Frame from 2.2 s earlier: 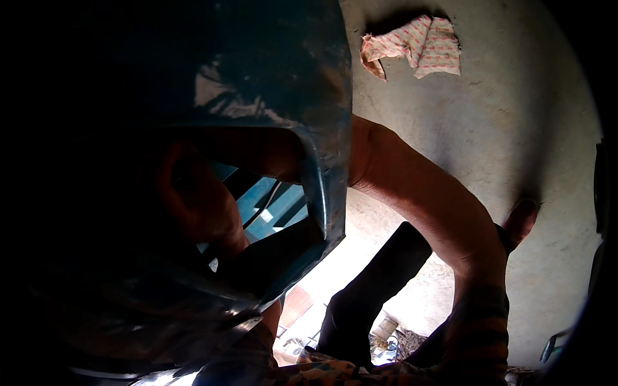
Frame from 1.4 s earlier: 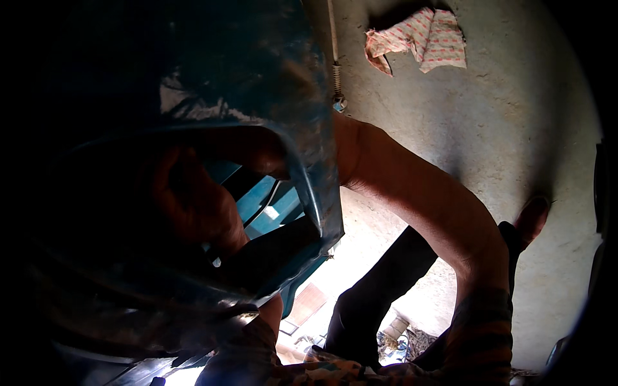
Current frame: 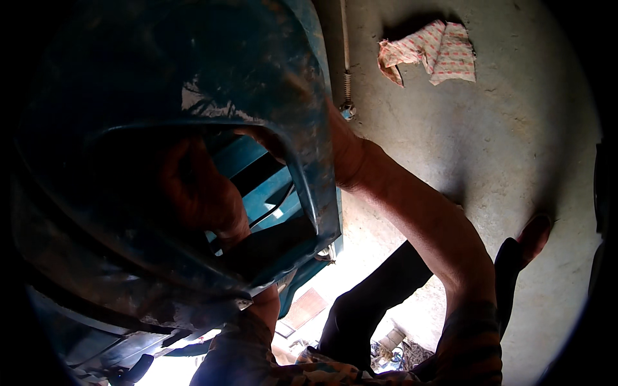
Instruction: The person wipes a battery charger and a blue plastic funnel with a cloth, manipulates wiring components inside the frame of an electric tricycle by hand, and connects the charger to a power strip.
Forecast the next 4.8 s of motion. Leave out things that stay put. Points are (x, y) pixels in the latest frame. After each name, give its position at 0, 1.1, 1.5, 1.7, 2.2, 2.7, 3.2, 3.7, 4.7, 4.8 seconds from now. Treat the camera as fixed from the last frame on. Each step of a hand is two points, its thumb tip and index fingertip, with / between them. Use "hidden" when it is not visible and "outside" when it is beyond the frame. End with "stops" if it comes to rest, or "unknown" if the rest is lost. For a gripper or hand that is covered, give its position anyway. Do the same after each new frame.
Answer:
black charging connector and cable: hidden hidden hidden hidden hidden (268, 123) (275, 110) (271, 132) (215, 116) (213, 116)
left hand: (197, 148)/(189, 144) (197, 146)/(192, 143) (198, 148)/(192, 146) (200, 143)/(192, 139) (216, 141)/(202, 132) (218, 139)/(204, 129) (216, 118)/(204, 110) (213, 122)/(199, 114) (207, 135)/(195, 121) (207, 135)/(195, 122)
right hand: (247, 130)/(246, 120) (249, 132)/(248, 119) (235, 147)/(230, 135) (239, 147)/(229, 134) (274, 139)/(263, 121) (288, 134)/(275, 114) (296, 120)/(273, 94) (296, 143)/(267, 119) (241, 126)/(218, 117) (238, 126)/(215, 119)

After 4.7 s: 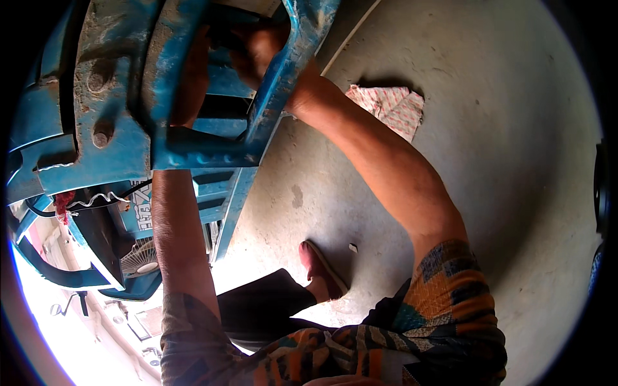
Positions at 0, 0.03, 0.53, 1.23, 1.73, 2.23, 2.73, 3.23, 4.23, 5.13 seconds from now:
white cloth with red pattern: (393, 106) (393, 106) (393, 106) (393, 106) (393, 106) (393, 106) (393, 106) (370, 106) (172, 270) (76, 264)
left hand: (207, 47)/(210, 31) (208, 46)/(211, 30) (203, 53)/(202, 34) (217, 185)/(218, 177) (216, 52)/(205, 35) (212, 45)/(209, 38) (205, 51)/(208, 39) (215, 135)/(218, 112) (80, 271)/(82, 258) (85, 277)/(88, 261)
right hand: (234, 58)/(226, 41) (232, 56)/(223, 40) (225, 51)/(223, 45) (207, 60)/(212, 55) (225, 48)/(231, 33) (237, 55)/(239, 55) (224, 61)/(229, 62) (379, 91)/(374, 78) (179, 245)/(178, 240) (38, 217)/(36, 206)

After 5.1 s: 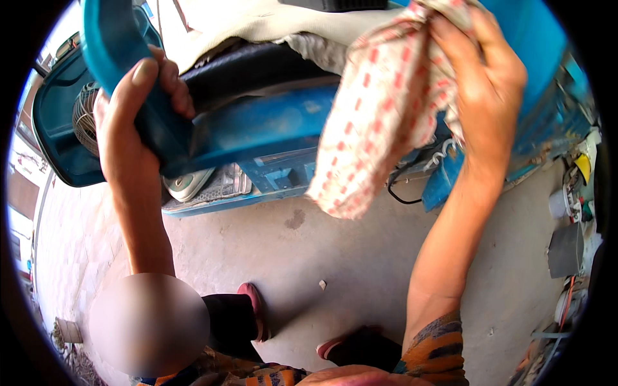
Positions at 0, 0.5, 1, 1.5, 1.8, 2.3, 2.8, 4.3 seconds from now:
white cloth with red pattern: (386, 106) (422, 147) (459, 220) outside (313, 47) (359, 129) (428, 177) (341, 42)
left hand: (144, 62)/(168, 57) (150, 104)/(180, 97) (149, 126)/(202, 141) (181, 116)/(214, 143) (175, 74)/(184, 118) outside outside outside
right hand: (444, 25)/(438, 10) (449, 87)/(461, 88) (534, 145)/(519, 136) unknown

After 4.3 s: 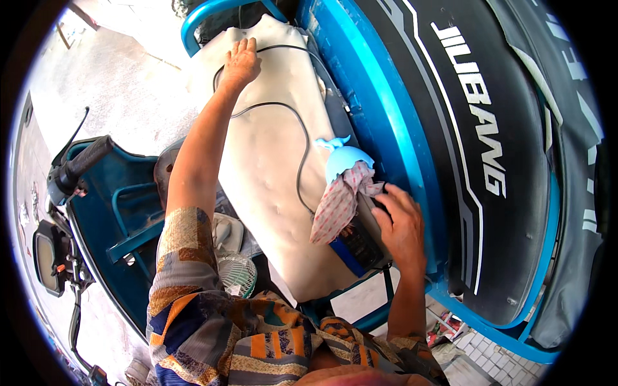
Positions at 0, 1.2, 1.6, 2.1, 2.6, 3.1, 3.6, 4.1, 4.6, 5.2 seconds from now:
white power strip: hidden hidden hidden hidden hidden outside outside (250, 12) (283, 16) (277, 17)
charger's black mains plug and cord: hidden (325, 64) (308, 92) (275, 133) (278, 156) (281, 158) (283, 150) (302, 119) (301, 53) (289, 43)
left hand: (260, 58)/(254, 45) (266, 178)/(263, 167) (216, 7)/outside unknown
right hand: (377, 211)/(382, 199) (324, 75)/(319, 61) (306, 103)/(305, 98) (276, 141)/(280, 134) (279, 166)/(281, 158) (280, 167)/(283, 159) (284, 159)/(287, 151) (301, 127)/(299, 115) (298, 65)/(306, 49) (291, 55)/(297, 40)

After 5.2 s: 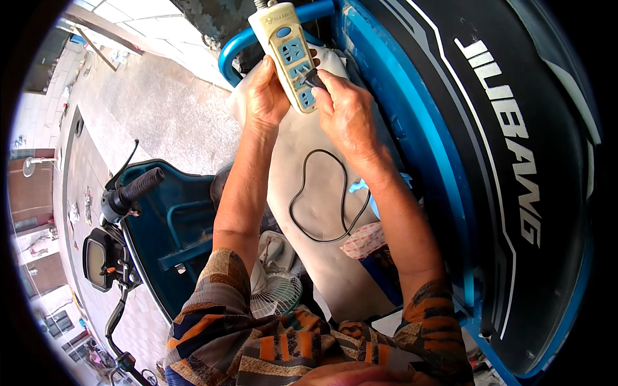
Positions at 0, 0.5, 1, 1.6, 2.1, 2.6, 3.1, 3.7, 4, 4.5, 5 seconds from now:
white cloth with red pattern: (365, 240) (365, 240) (365, 240) (365, 240) (365, 240) (365, 240) (393, 246) (420, 290) (378, 248) (325, 365) (320, 376)
blue plastic funnel with dinosaur figure: (381, 201) (381, 201) (381, 201) (381, 201) (381, 201) (381, 201) (394, 181) (348, 177) (342, 243) (273, 337) (262, 356)
white power strip: (289, 58) (279, 58) (280, 56) (270, 52) (250, 73) (258, 66) (258, 66) (258, 66) (258, 66) (258, 66) hidden
charger's black mains plug and cord: (313, 78) (305, 77) (301, 72) (283, 57) (269, 55) (255, 54) (255, 54) (255, 54) (255, 54) hidden hidden
left hand: (265, 57)/(293, 40) (263, 58)/(289, 42) (266, 53)/(282, 47) (255, 47)/(273, 39) (233, 72)/(235, 73) (368, 226)/(358, 210) (391, 180)/(375, 158) (343, 176)/(347, 155) (286, 241)/(282, 218) (289, 335)/(289, 327) (248, 358)/(241, 344)
right hand: (316, 90)/(321, 74) (309, 86)/(311, 74) (306, 80)/(306, 78) (284, 57)/(293, 57) (363, 145)/(370, 121) (392, 166)/(403, 154) (381, 201)/(390, 190) (430, 183)/(426, 176) (294, 256)/(299, 246) (285, 349)/(294, 338) (321, 336)/(323, 329)

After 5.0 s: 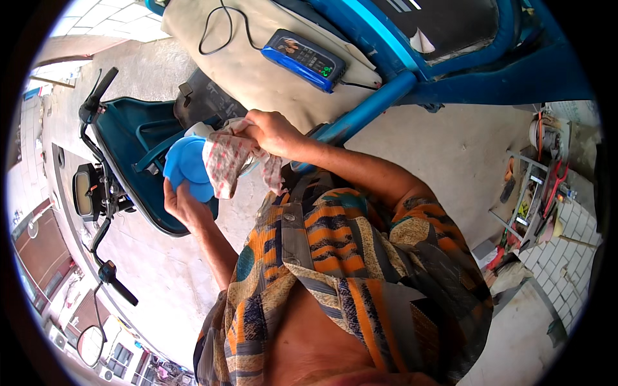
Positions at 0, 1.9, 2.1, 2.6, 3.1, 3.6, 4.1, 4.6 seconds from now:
white cloth with red pattern: (234, 154) (222, 139) (224, 135) (232, 125) (239, 117) (233, 114) (245, 148) (267, 165)
blue plastic funnel with dinosaur figure: (190, 168) (236, 174) (238, 171) (224, 170) (233, 162) (229, 154) (204, 180) (226, 165)
left hand: (182, 180)/(175, 167) (224, 186)/(196, 177) (216, 215)/(200, 199) (213, 196)/(207, 178) (246, 186)/(190, 188) (196, 171)/(195, 158) (187, 194)/(192, 170) (201, 180)/(215, 159)
right hand: (244, 131)/(247, 126) (220, 142)/(220, 158) (220, 133)/(222, 148) (219, 124)/(217, 142) (226, 123)/(223, 137) (230, 129)/(215, 125) (258, 171)/(251, 162) (275, 193)/(264, 187)

